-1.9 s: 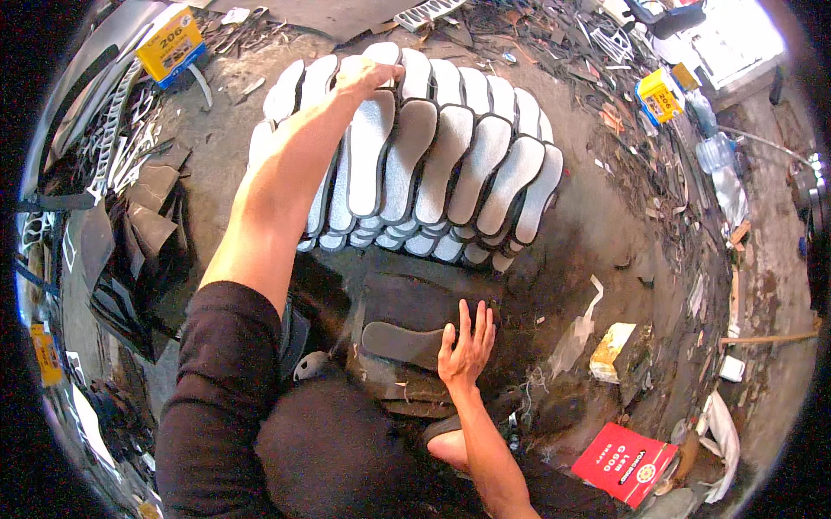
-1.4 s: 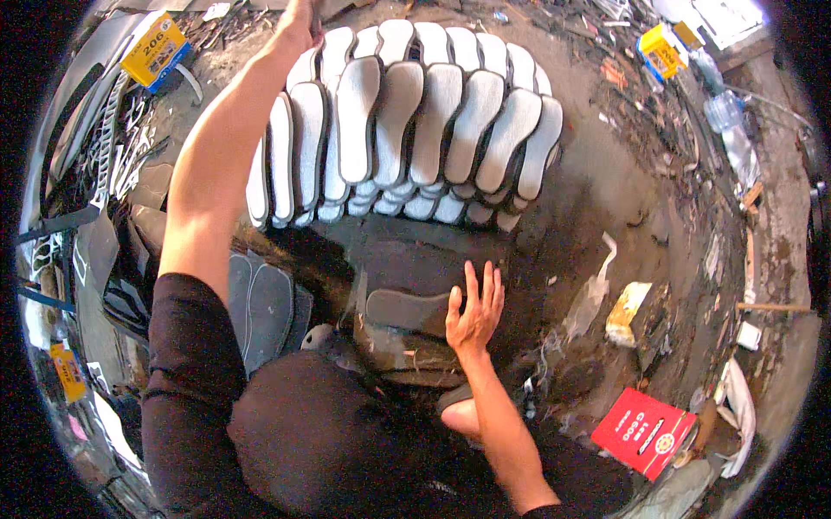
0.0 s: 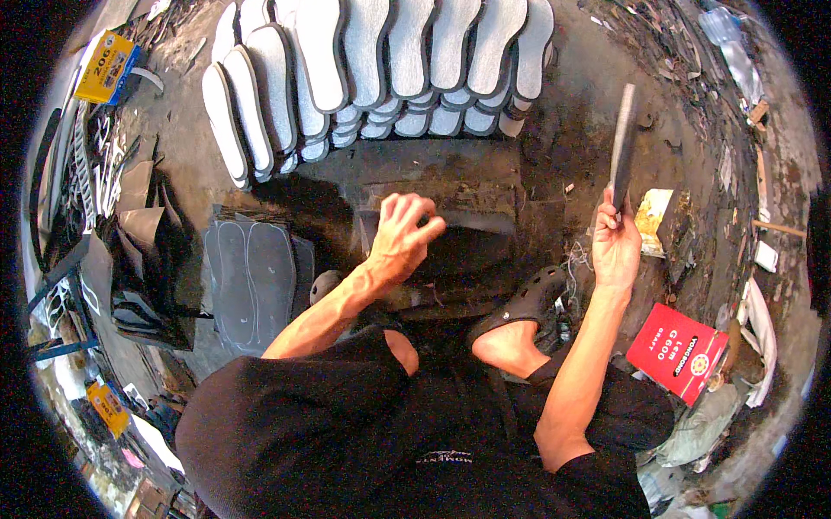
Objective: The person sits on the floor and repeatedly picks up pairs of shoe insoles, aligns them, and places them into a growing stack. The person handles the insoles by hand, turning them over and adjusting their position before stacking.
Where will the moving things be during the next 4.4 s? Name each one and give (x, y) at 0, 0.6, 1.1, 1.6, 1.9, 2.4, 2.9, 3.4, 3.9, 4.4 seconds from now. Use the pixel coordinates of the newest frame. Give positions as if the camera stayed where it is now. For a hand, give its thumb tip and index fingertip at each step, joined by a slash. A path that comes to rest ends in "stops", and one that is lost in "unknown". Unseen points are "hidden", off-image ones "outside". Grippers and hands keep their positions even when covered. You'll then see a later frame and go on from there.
black and white insole: (625, 145) (526, 171) (466, 207) (570, 266) (596, 280) (584, 278) (433, 212) (434, 204) stops
black rubber sheet with sole outlines: (454, 240) (434, 228) (434, 228) (447, 235) (450, 236) (449, 225) (437, 231) stops
left hand: (425, 233)/(439, 222) (398, 210)/(380, 177) (377, 211)/(382, 202) (440, 239)/(454, 229) (435, 245)/(455, 225) (437, 231)/(451, 203) (386, 230)/(361, 211) (374, 219)/(362, 208) stops
right hand: (626, 206)/(617, 188) (593, 188)/(590, 167) (548, 196)/(542, 177) (595, 223)/(587, 198) (604, 223)/(595, 196) (600, 232)/(587, 198) (504, 200)/(507, 181) stops

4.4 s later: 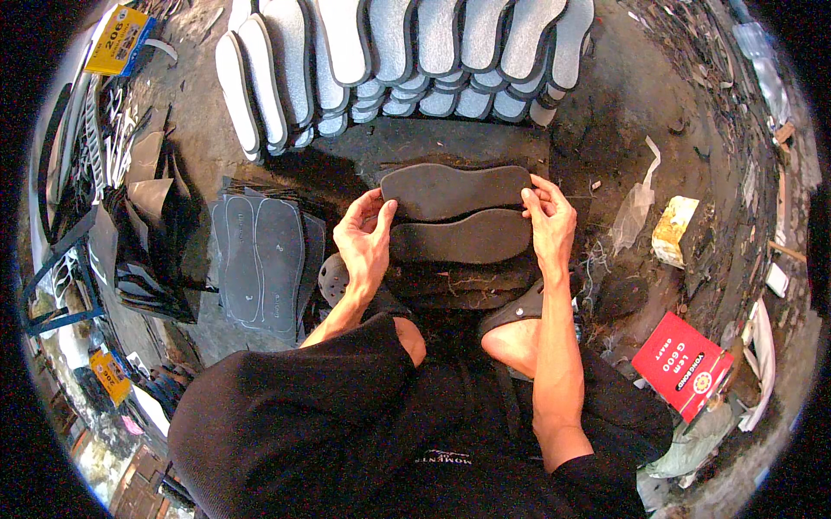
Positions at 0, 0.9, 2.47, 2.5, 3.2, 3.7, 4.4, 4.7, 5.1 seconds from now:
black rubber sheet with sole outlines: (457, 218) (457, 218) (534, 257) (526, 259) (491, 253) (492, 257) (489, 266) (482, 255) (482, 256)
left hand: (392, 202)/(381, 189) (388, 199)/(376, 190) (538, 235)/(540, 164) (541, 223)/(539, 150) (512, 210)/(512, 156) (507, 202)/(509, 165) (514, 203)/(496, 182) (485, 166)/(472, 184) (484, 219)/(477, 185)
right hand: (525, 190)/(531, 177) (522, 188)/(529, 177) (554, 219)/(572, 158) (550, 222)/(567, 159) (537, 198)/(526, 178) (529, 195)/(523, 174) (518, 188)/(508, 190) (508, 196)/(518, 221) (512, 195)/(521, 221)

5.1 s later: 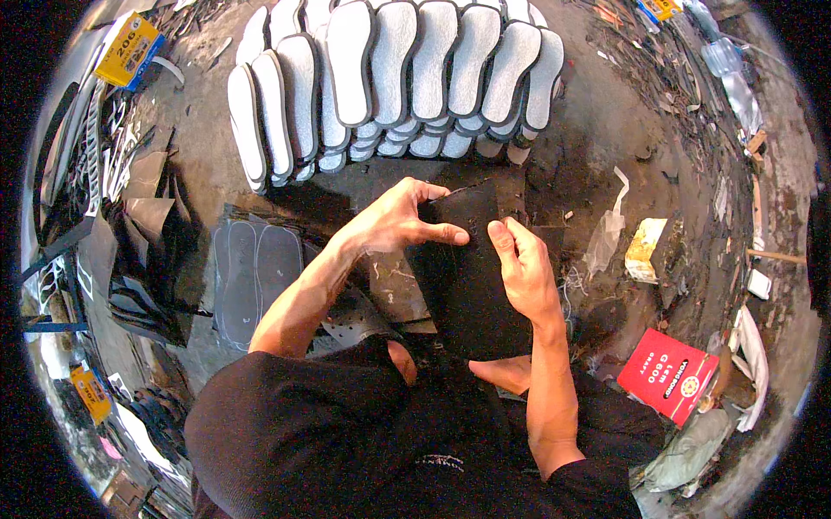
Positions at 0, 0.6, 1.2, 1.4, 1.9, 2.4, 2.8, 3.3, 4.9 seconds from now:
black rubber sheet with sole outlines: (469, 275) (476, 282) (495, 219) (486, 211) (492, 184) (505, 182) (477, 202) (464, 212) hidden
left hand: (470, 242)/(462, 215) (470, 262)/(465, 227) (438, 192)/(439, 192) (452, 207)/(439, 196) (465, 203)/(444, 190) (463, 212)/(449, 190) (399, 225)/(420, 218) (406, 217)/(429, 233) (247, 274)/(220, 262)
right hand: (493, 221)/(501, 246) (491, 237)/(481, 237) (603, 215)/(555, 198) (564, 213)/(560, 195) (511, 204)/(515, 178) (527, 198)/(540, 177) (499, 209)/(507, 183) (484, 221)/(489, 190) unknown

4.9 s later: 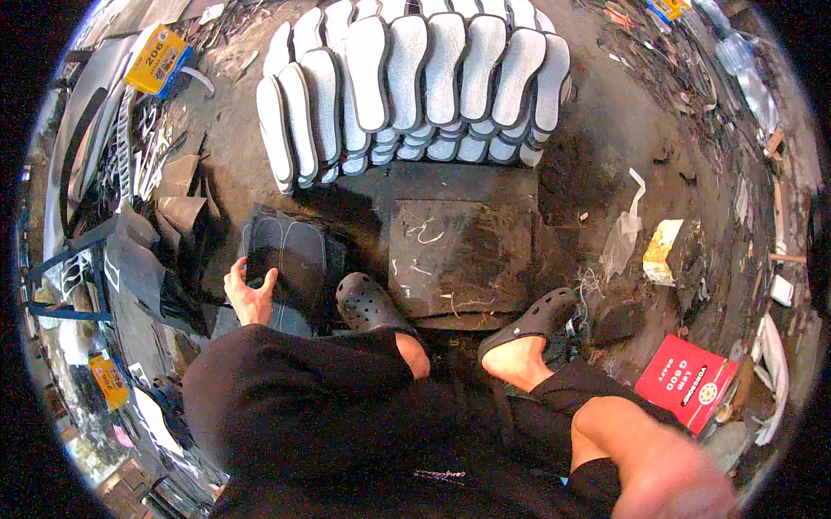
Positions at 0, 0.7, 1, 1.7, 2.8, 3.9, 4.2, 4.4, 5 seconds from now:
black rubber sheet with sole outlines: (282, 270) (282, 270) (282, 270) (271, 271) (425, 199) (490, 229) (469, 237) (467, 237) (472, 245)
black and white insole: (400, 9) (400, 9) (400, 9) (400, 9) (400, 9) (400, 9) (400, 9) (400, 9) outside
left hand: (270, 271)/(245, 259) (280, 292)/(281, 280) (270, 270)/(263, 261) (280, 264)/(273, 252) (281, 232)/(268, 213) (395, 222)/(414, 191) (422, 251)/(406, 234) (400, 211)/(374, 193) (403, 111)/(353, 83)

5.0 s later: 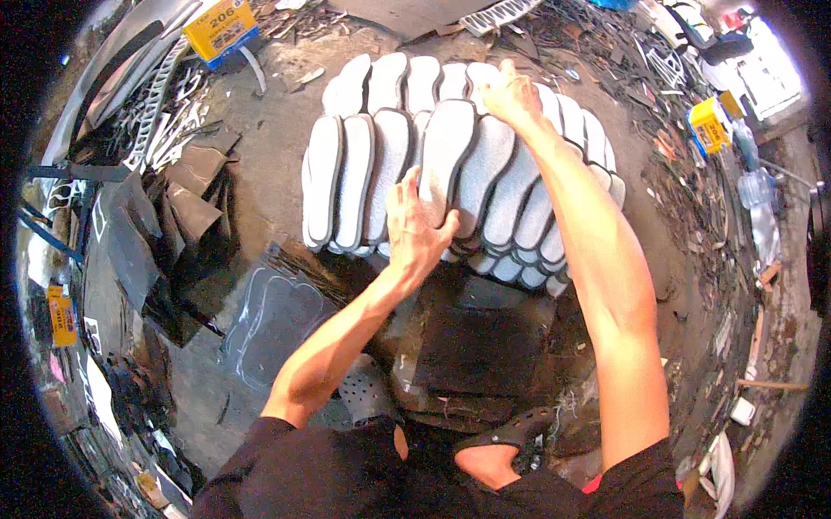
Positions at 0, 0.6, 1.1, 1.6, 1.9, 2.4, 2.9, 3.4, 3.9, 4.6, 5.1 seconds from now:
black rubber sheet with sole outlines: (476, 350) (476, 350) (476, 350) (476, 350) (476, 350) (479, 333) (478, 318) (476, 341) (458, 360) (463, 344) (491, 334)
black and white insole: (445, 156) (436, 153) (403, 86) (512, 269) (532, 332) (625, 305) (630, 307) (601, 361) (486, 388) (593, 303) (560, 341)
black and white insole: (486, 88) (477, 62) (528, 40) (597, 338) (609, 372) stops
left hand: (454, 214)/(414, 166) (446, 210)/(403, 174) (403, 131)/(385, 116) (447, 304)/(466, 275) (476, 349)/(482, 325) (439, 342)/(442, 334) (442, 293)/(445, 302) (427, 339)/(432, 334) (450, 342)/(456, 327) (439, 384)/(466, 358) (450, 333)/(457, 325)
right hand: (481, 83)/(505, 72) (473, 46)/(483, 59) (522, 71)/(528, 73) (581, 343)/(613, 348) (589, 335)/(589, 313) (643, 353)/(640, 347) (653, 359)/(651, 348) (659, 354)/(648, 341) (475, 345)/(484, 320) (619, 360)/(614, 345) (565, 379)/(573, 373)

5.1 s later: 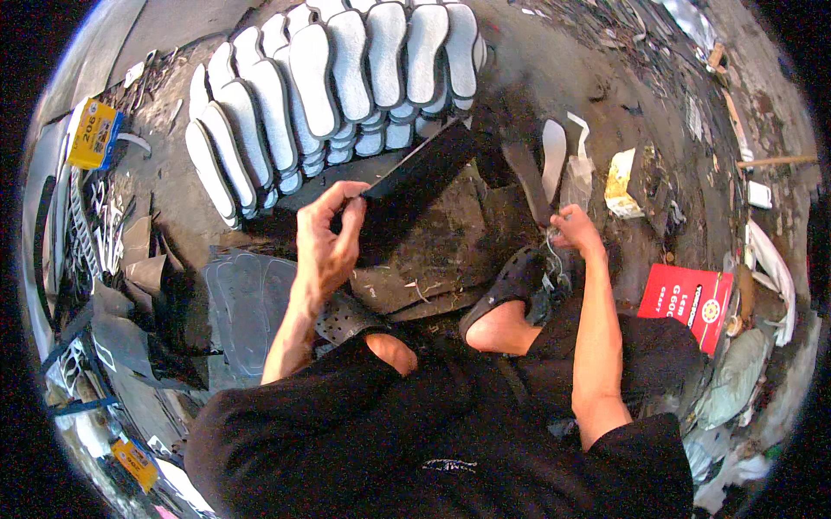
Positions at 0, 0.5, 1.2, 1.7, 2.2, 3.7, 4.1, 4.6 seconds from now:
black rubber sheet with sole outlines: (409, 188) (412, 181) (432, 216) (422, 218) (406, 215) (454, 279) (439, 268) (430, 264)
black and white insole: (528, 182) (529, 173) (529, 173) (524, 165) (529, 153) (400, 235) (400, 235) hidden
left hand: (359, 204)/(365, 195) (356, 180)/(371, 168) (407, 251)/(394, 234) (391, 243)/(381, 232) (383, 242)/(380, 209) (405, 308)/(394, 282) (381, 279)/(369, 277) (366, 278)/(357, 277)
right hand: (554, 216)/(561, 208) (467, 213)/(465, 201) (474, 232)/(482, 216) (532, 188)/(551, 169) (562, 173)/(561, 161) (503, 232)/(496, 226) (489, 219)/(490, 216) (477, 212)/(480, 214)

